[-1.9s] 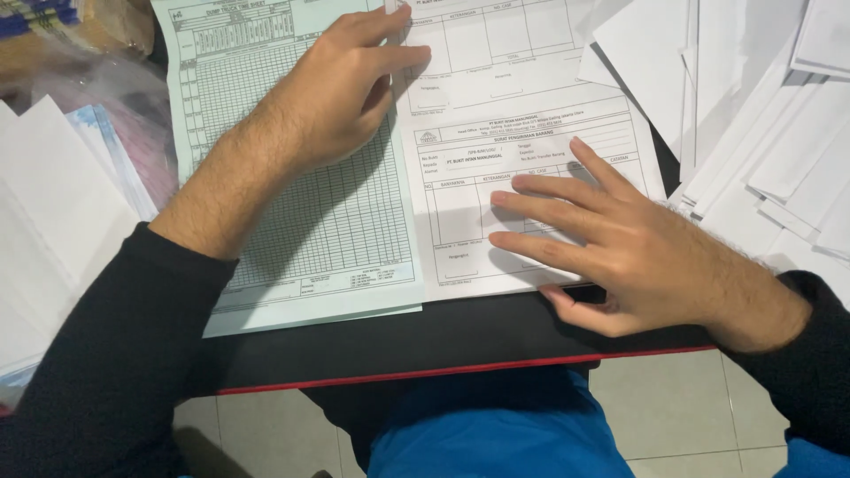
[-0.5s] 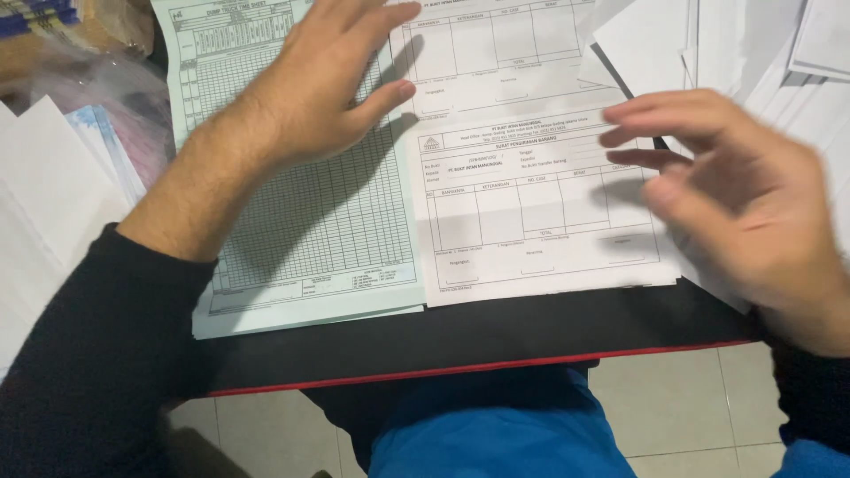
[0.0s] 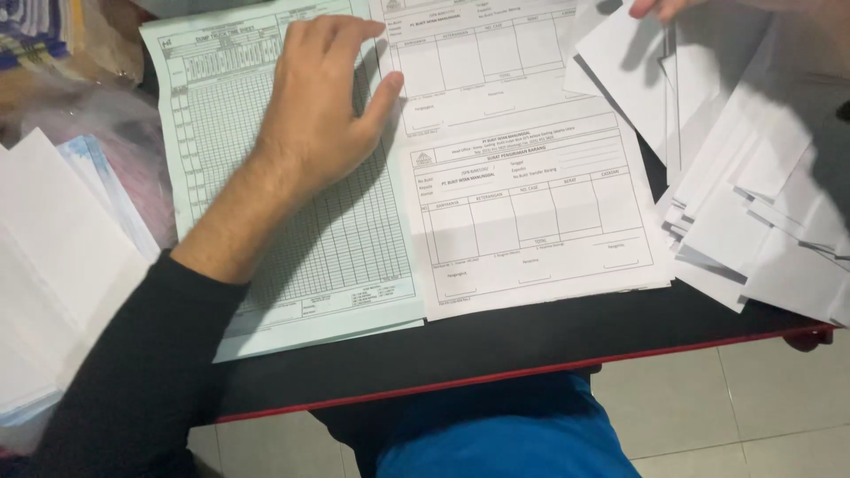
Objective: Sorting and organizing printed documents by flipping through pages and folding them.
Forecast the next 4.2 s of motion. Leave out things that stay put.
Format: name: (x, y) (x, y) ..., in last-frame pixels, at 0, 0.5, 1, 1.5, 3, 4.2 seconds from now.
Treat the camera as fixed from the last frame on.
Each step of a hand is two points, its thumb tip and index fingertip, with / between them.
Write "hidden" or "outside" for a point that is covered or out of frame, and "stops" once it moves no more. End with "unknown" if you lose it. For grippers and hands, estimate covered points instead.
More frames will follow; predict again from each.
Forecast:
left hand: (396, 79)/(379, 26) (394, 87)/(384, 42) (400, 96)/(394, 56) (465, 290)/(499, 210) (459, 200)/(455, 111) (452, 231)/(426, 46)

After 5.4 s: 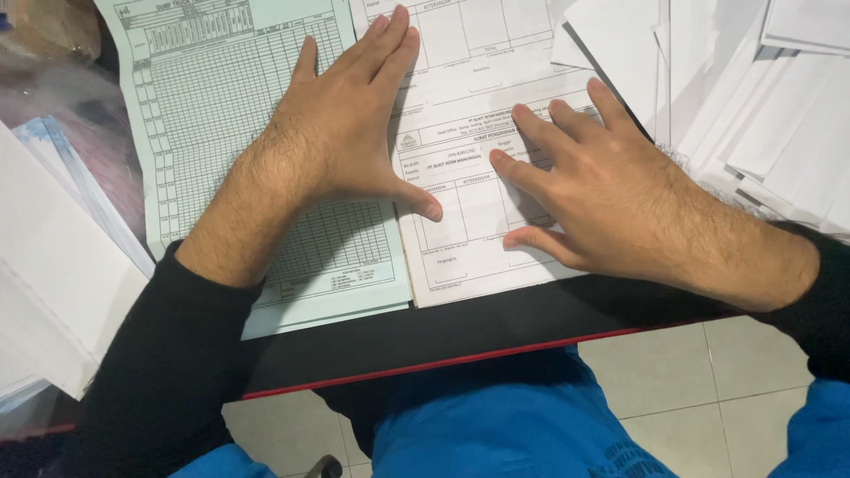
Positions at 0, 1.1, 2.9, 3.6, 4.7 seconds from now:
white envelope: (810, 24) (810, 24) hidden (839, 11) (474, 190)
left hand: (437, 225)/(409, 29) (436, 220)/(431, 47) (445, 253)/(481, 106) (444, 259)/(478, 115) (444, 161)/(390, 122)
right hand: (509, 244)/(498, 155) (513, 234)/(515, 165) unknown

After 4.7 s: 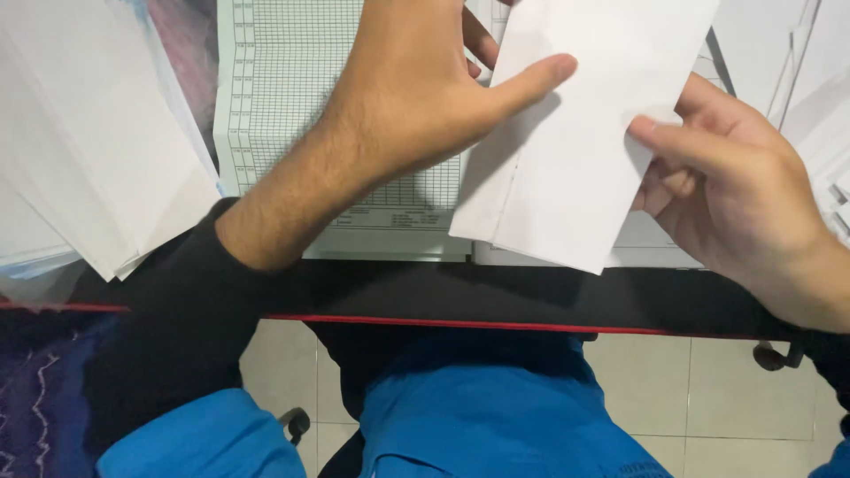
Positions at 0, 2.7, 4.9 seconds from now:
white envelope: (584, 117) (694, 136) (137, 126)
left hand: (563, 78)/(511, 29) (564, 44)/(560, 38) (218, 109)/(47, 66)
right hand: (636, 134)/(608, 76) (830, 86)/(831, 94) unknown

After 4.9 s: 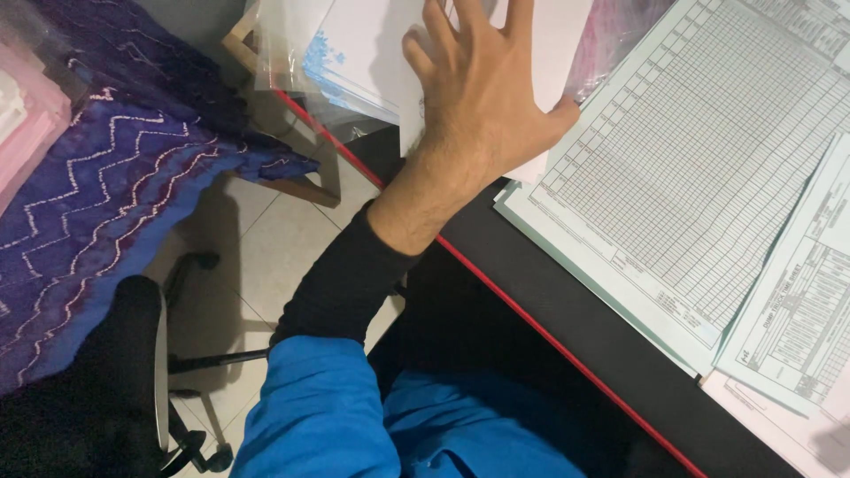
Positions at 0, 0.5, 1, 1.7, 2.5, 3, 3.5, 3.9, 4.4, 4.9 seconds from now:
white envelope: (511, 66) (503, 60) (524, 33) stops
folded green time sheet: (801, 292) (801, 292) (801, 292) (801, 292) (822, 282) (811, 276) outside outside outside outside
left hand: (573, 97)/outside (550, 56)/outside (679, 164)/(687, 48) outside/(849, 268) (810, 309)/outside (832, 323)/outside outside outside outside outside

